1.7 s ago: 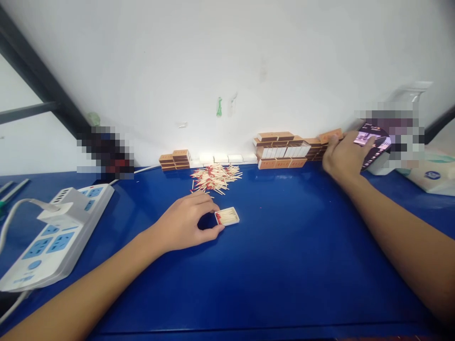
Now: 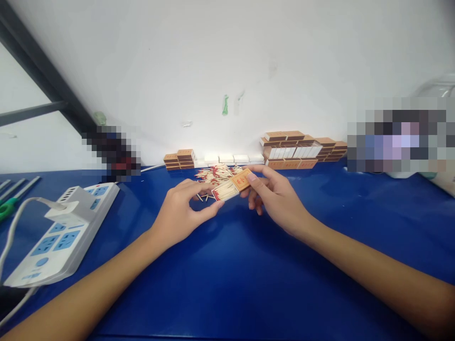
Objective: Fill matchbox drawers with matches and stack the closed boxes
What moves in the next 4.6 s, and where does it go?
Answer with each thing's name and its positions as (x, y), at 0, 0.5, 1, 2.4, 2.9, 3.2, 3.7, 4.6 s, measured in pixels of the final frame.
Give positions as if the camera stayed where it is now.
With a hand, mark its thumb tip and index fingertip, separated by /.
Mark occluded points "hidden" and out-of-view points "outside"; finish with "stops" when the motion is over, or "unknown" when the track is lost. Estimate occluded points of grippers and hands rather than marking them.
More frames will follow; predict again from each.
brown matchbox sleeve: (243, 179) (239, 183) (225, 196) (170, 153) stops
white matchbox drawer: (255, 157) (255, 157) (255, 157) (255, 157) (255, 157) (255, 157) (246, 157) (226, 220)
left hand: (221, 203)/(217, 189) (223, 204)/(220, 189) (226, 213)/(222, 186) (174, 166)/(165, 154) (175, 169)/(163, 155) (173, 172)/(161, 161) (203, 194)/(197, 199) (227, 233)/(222, 222)
right hand: (247, 173)/(242, 171) (240, 180)/(233, 173) (229, 202)/(221, 180) (233, 207)/(227, 191) (233, 209)/(227, 195) (242, 187)/(240, 186) (245, 159)/(244, 162) (223, 189)/(230, 188)

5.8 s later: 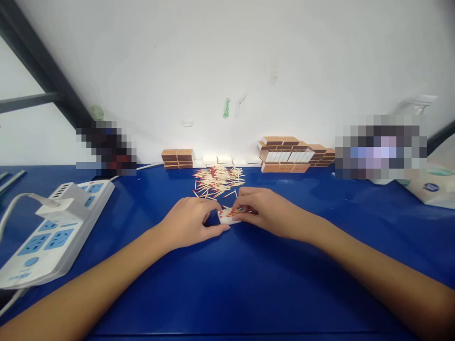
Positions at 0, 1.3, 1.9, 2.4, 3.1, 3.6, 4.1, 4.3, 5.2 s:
white matchbox drawer: (229, 217) (230, 218) (231, 219) (232, 223) (234, 224) (237, 227) (233, 224) (233, 223) (230, 221)
bunch of red-tipped matches: (231, 212) (228, 216) (230, 219) (229, 222) hidden hidden hidden hidden hidden
red-tipped match: hidden (227, 208) (227, 208) (227, 208) (227, 208) (229, 207) (231, 220) hidden hidden
red-tipped match: hidden hidden hidden hidden hidden hidden hidden (246, 215) (232, 217)
left hand: (227, 227)/(222, 215) (228, 229)/(223, 215) (229, 230)/(223, 216) (231, 233)/(224, 222) (232, 235)/(226, 223) (234, 239)/(227, 226) (232, 234)/(222, 226) (230, 235)/(225, 223) (228, 232)/(222, 221)
right hand: (234, 214)/(234, 217) (233, 216)/(233, 219) (234, 216)/(240, 222) (230, 225)/(232, 227) (236, 206)/(241, 211) (227, 206)/(235, 210) (232, 221)/(238, 226) (243, 206)/(246, 207) (241, 213)/(242, 217)

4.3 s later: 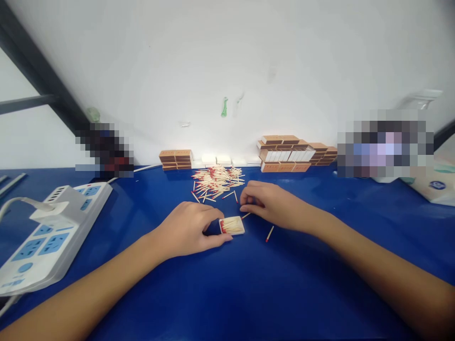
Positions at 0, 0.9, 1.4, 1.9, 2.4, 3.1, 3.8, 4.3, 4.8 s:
red-tipped match: (246, 216) (231, 219) hidden hidden hidden hidden hidden hidden hidden
red-tipped match: (270, 233) (270, 233) (267, 235) (232, 220) hidden hidden hidden hidden hidden
few red-tipped matches: hidden hidden hidden hidden (229, 196) (223, 197) (231, 218) stops
right hand: (243, 207)/(246, 208) (240, 214)/(242, 218) (268, 230)/(273, 229) (239, 209)/(241, 213) (237, 199)/(242, 203) (226, 195)/(229, 197) (235, 215)/(241, 220) (239, 218)/(245, 222) (233, 217)/(236, 219)

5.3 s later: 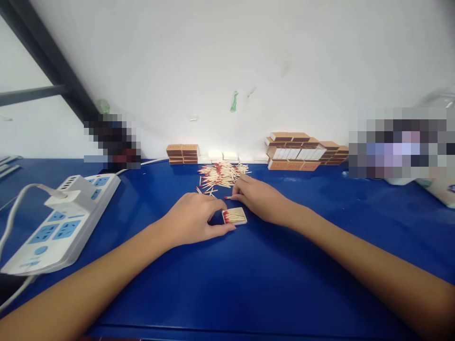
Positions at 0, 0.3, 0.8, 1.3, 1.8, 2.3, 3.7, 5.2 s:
few red-tipped matches: (230, 197) (230, 197) (231, 208) hidden hidden hidden hidden hidden
red-tipped match: hidden hidden (228, 191) (231, 195) (230, 209) (230, 211) hidden hidden
right hand: (232, 195)/(235, 198) (231, 195)/(234, 198) (235, 201)/(236, 205) (233, 196)/(238, 201) (235, 210)/(240, 213) (235, 211)/(238, 213) (240, 199)/(244, 203) (235, 195)/(239, 198)

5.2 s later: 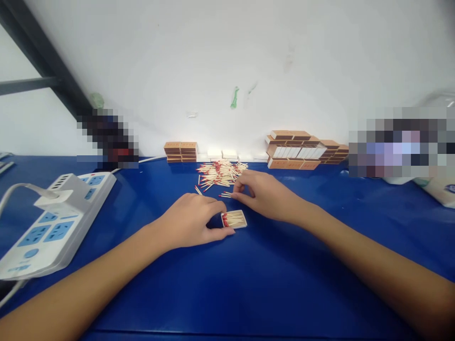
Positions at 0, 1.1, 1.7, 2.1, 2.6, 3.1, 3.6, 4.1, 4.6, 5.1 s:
white matchbox drawer: (234, 220) (230, 217) (226, 212) (229, 215) (227, 207) (224, 202) (239, 231) (235, 223) (228, 209) (229, 211)
few red-tipped matches: (227, 195) (227, 198) (225, 209) hidden hidden hidden hidden hidden hidden hidden
red-tipped match: hidden hidden (226, 195) (228, 195) (239, 194) (226, 199) hidden hidden hidden hidden
few red-tipped matches: hidden hidden hidden hidden hidden hidden (228, 189) (225, 190) (231, 197) (229, 208)
left hand: (231, 231)/(221, 220) (228, 228)/(218, 218) (226, 221)/(213, 214) (227, 226)/(216, 217) (225, 217)/(217, 208) (226, 210)/(216, 204) (236, 240)/(224, 232) (234, 234)/(221, 224) (226, 220)/(216, 211) (227, 221)/(215, 214)
right hand: (235, 195)/(239, 198) (228, 197)/(231, 200) (230, 206)/(235, 210) (230, 193)/(234, 197) (235, 186)/(233, 191) (227, 199)/(227, 202) (229, 193)/(228, 193) (228, 188)/(232, 192) (236, 196)/(240, 201) (236, 210)/(240, 215)

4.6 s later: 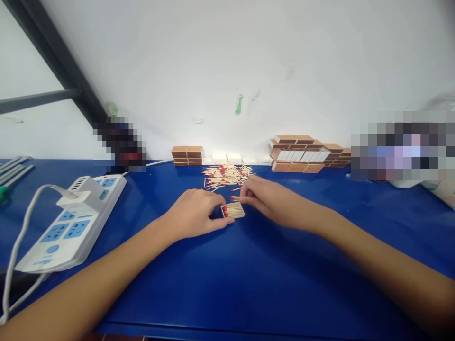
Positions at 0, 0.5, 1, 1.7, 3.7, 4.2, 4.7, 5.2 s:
white matchbox drawer: (233, 210) (234, 212) (234, 213) (235, 213) (231, 203) (230, 204) (228, 191) (230, 193)
brown matchbox sleeve: (333, 146) (333, 146) (333, 146) (333, 146) (333, 146) (334, 144) (322, 127) (250, 186)
few red-tipped matches: (237, 198) (235, 209) (236, 211) (233, 211) hidden hidden hidden hidden
left hand: (232, 220)/(221, 212) (232, 222)/(221, 214) (233, 223)/(223, 214) (235, 224)/(220, 218) (229, 213)/(222, 203) (229, 211)/(221, 203) (226, 200)/(218, 190) (228, 202)/(221, 189)
right hand: (241, 197)/(245, 202) (241, 211)/(245, 216) (246, 206)/(250, 213) (236, 214)/(238, 220) unknown

